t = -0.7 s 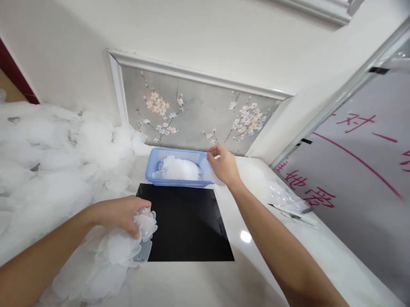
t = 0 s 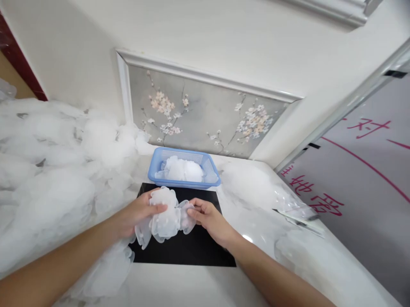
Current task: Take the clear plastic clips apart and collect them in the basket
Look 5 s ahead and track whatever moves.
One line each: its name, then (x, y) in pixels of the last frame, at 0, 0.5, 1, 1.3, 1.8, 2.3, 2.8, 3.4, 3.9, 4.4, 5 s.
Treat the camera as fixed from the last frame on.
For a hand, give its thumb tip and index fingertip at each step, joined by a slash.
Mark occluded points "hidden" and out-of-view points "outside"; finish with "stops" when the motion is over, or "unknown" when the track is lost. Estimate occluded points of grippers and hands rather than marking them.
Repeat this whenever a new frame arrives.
bunch of clear plastic clips: (160, 217) (171, 207) (170, 207) (171, 207) (173, 206) (177, 204) (178, 203) (177, 201) (179, 201) (178, 196) (178, 192)
clear plastic clip: (186, 216) (192, 201) (196, 199) (195, 201) (196, 205) (204, 210) (211, 216) (210, 218) (216, 219) (203, 231) (214, 219)
left hand: (172, 205)/(170, 196) (169, 201)/(163, 193) (167, 205)/(164, 192) (168, 204)/(164, 193) (170, 203)/(168, 193) (172, 198)/(172, 195) (174, 209)/(172, 192) (173, 208)/(172, 191) (174, 206)/(173, 191) (172, 202)/(172, 191) (171, 194)/(170, 184)
right hand: (187, 208)/(186, 210) (204, 211)/(198, 189) (199, 202)/(195, 202) (201, 201)/(195, 196) (200, 202)/(202, 204) (178, 230)/(171, 211) (203, 195)/(198, 203) (201, 205)/(196, 202) (205, 201)/(210, 215) (191, 211)/(187, 214) (201, 198)/(205, 205)

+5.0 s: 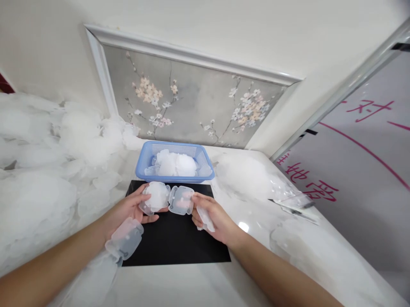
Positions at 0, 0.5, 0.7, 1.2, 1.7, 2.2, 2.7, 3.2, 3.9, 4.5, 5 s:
bunch of clear plastic clips: (156, 197) (156, 197) (155, 198) (153, 196) (155, 201) (160, 213) (149, 207) (153, 213) (153, 209) (153, 205) (152, 204)
clear plastic clip: (205, 218) (205, 218) (198, 219) (190, 233) (181, 251) hidden hidden hidden hidden hidden hidden
clear plastic clip: hidden hidden hidden hidden hidden hidden hidden (176, 211) (181, 205) stops
left hand: (158, 194)/(158, 182) (157, 195)/(158, 182) (156, 196)/(158, 184) (152, 196)/(154, 186) (155, 202)/(155, 193) (160, 214)/(159, 203) (155, 203)/(162, 194) (160, 203)/(164, 198) (155, 210)/(163, 191) (157, 205)/(162, 191) (156, 195)/(160, 188)
right hand: (191, 196)/(196, 203) (192, 193)/(191, 202) (194, 190)/(197, 209) (132, 246)/(136, 227) (154, 231)/(156, 216) (248, 159)/(250, 155) (179, 151)/(182, 150) (176, 204)/(186, 206) (189, 203)/(189, 203) (191, 206)/(191, 193) (190, 208)/(188, 195)

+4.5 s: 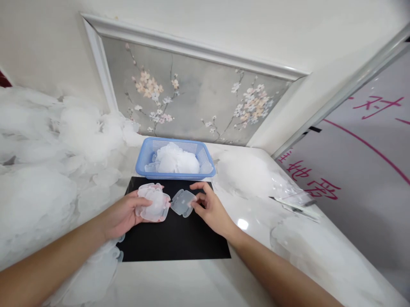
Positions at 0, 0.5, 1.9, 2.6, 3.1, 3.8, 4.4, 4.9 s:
bunch of clear plastic clips: (153, 202) (152, 201) (149, 198) (151, 199) (157, 205) (155, 200) (156, 200) (159, 217)
clear plastic clip: (183, 203) (182, 205) hidden (204, 214) (192, 220) (206, 218) (205, 215) (198, 217)
left hand: (157, 202)/(162, 187) (156, 192)/(160, 185) (148, 181)/(160, 180) (149, 183)/(161, 181) (148, 178)/(167, 184) (151, 185)/(165, 186) (150, 180)/(167, 189) (164, 212)/(168, 195)
right hand: (191, 203)/(191, 190) (190, 205)/(188, 192) (192, 207)/(181, 213) (191, 195)/(194, 194) (177, 217)/(177, 207) (190, 193)/(191, 194) (198, 185)/(199, 201) (188, 204)/(190, 197)

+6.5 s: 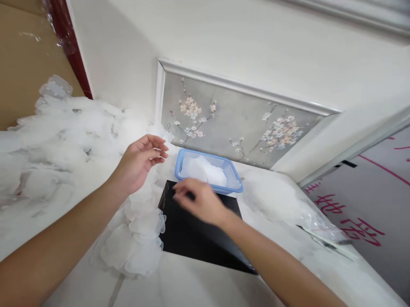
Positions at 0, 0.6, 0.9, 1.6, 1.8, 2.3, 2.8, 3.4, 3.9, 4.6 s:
pile of clear plastic clips: (138, 239) (136, 224) (168, 224) (182, 220) (185, 219) (189, 215) (193, 218) stops
clear plastic clip: hidden hidden hidden (214, 212) (224, 205) (226, 202) (224, 203) (221, 205) (228, 203) hidden
clear plastic clip: hidden hidden hidden hidden hidden hidden (205, 198) (204, 203) (203, 203) (210, 209)
left hand: (164, 153)/(162, 145) (170, 156)/(169, 151) (190, 194)/(196, 191) (193, 208)/(191, 208) (198, 205)/(197, 207) (198, 202)/(196, 207) (208, 189)/(202, 193) (201, 187)/(206, 191) (201, 188)/(207, 190) (208, 186)/(215, 192)
right hand: (175, 196)/(171, 190) (150, 217)/(141, 218) (196, 224)/(179, 212) (218, 210)/(222, 208) (231, 203)/(231, 196) (236, 200)/(233, 196) (230, 204)/(230, 197) (227, 208)/(223, 205) (236, 200)/(233, 196) (221, 220)/(214, 205)

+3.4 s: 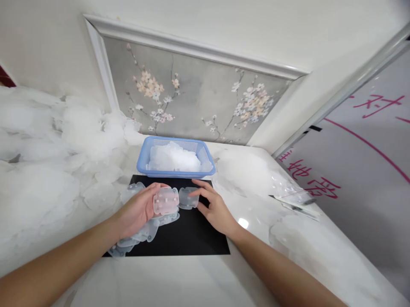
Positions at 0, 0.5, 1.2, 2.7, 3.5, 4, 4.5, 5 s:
clear plastic clip: (188, 198) (194, 196) hidden (206, 214) (209, 212) stops
clear plastic clip: (166, 201) (166, 200) (173, 207) (205, 212) (208, 210) stops
clear plastic clip: hidden hidden hidden (177, 203) (190, 190) stops
clear plastic clip: hidden hidden hidden (172, 204) (166, 195) stops
left hand: (161, 183)/(169, 187) (162, 184)/(170, 186) (166, 182)/(178, 187) (172, 196)/(164, 196) (166, 183)/(168, 185) (164, 184)/(168, 183) stops
right hand: (195, 200)/(190, 198) (200, 191)/(199, 186) (187, 215)/(178, 201) (193, 198)/(200, 200) (201, 187)/(197, 190) (200, 189)/(201, 190) (203, 188)/(202, 179) (203, 186)/(202, 187)

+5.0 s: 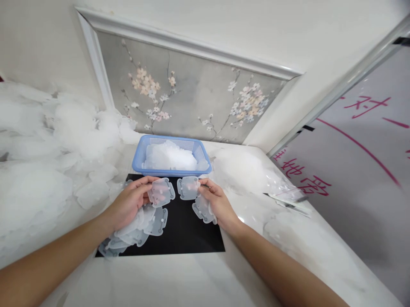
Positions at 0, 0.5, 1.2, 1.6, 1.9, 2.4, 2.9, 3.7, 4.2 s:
clear plastic clip: (188, 188) (195, 194) hidden hidden hidden hidden hidden hidden hidden
clear plastic clip: (161, 192) (160, 193) (160, 194) (202, 173) hidden hidden hidden hidden hidden
clear plastic clip: hidden hidden hidden hidden hidden (148, 195) (156, 195) stops
clear plastic clip: (157, 221) (157, 221) (157, 221) (157, 221) (157, 221) (156, 219) (186, 194) (195, 194) hidden
left hand: (158, 184)/(163, 182) (157, 185)/(162, 182) (157, 187)/(163, 183) (161, 201)/(171, 190) (144, 215)/(157, 203) (148, 193)/(140, 195) (162, 186)/(159, 187) (155, 200)/(164, 182) (148, 207)/(163, 183)
right hand: (198, 185)/(198, 186) (199, 181)/(207, 187) (185, 153)/(179, 155) (213, 171)/(210, 162) (242, 161)/(238, 156) (166, 219)/(168, 220) (196, 192)/(190, 186) (191, 204)/(184, 210) (234, 185)/(227, 186)

